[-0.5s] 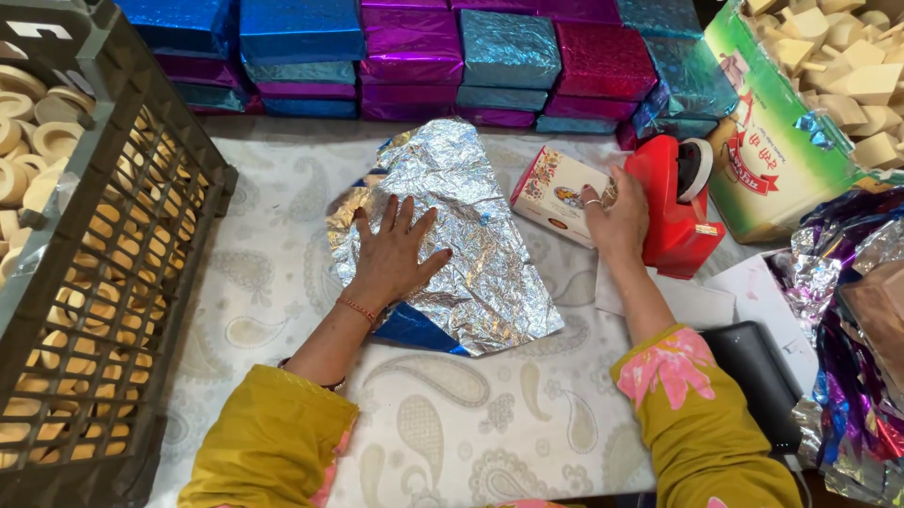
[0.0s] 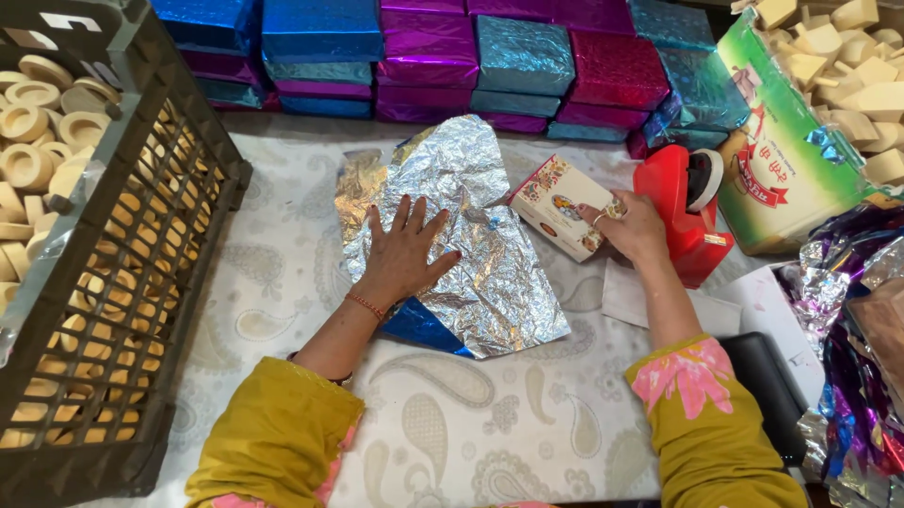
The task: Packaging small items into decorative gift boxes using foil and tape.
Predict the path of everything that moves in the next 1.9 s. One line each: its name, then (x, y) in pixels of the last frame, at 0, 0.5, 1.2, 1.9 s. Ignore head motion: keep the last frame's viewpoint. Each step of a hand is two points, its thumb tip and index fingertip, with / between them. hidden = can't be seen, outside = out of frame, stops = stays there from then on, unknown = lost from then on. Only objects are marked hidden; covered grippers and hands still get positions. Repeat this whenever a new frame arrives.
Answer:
small cream floral-print gift box: (568, 206) (561, 210) (529, 178) (454, 248)
silver and blue foil sheet: (452, 240) (452, 240) (472, 261) (472, 259)
left hand: (457, 257)/(443, 212) (457, 258)/(442, 212) (439, 206)/(441, 200) (430, 212)/(428, 184)
right hand: (584, 213)/(615, 196) (583, 208)/(600, 201) (555, 199)/(568, 173) (481, 288)/(469, 252)

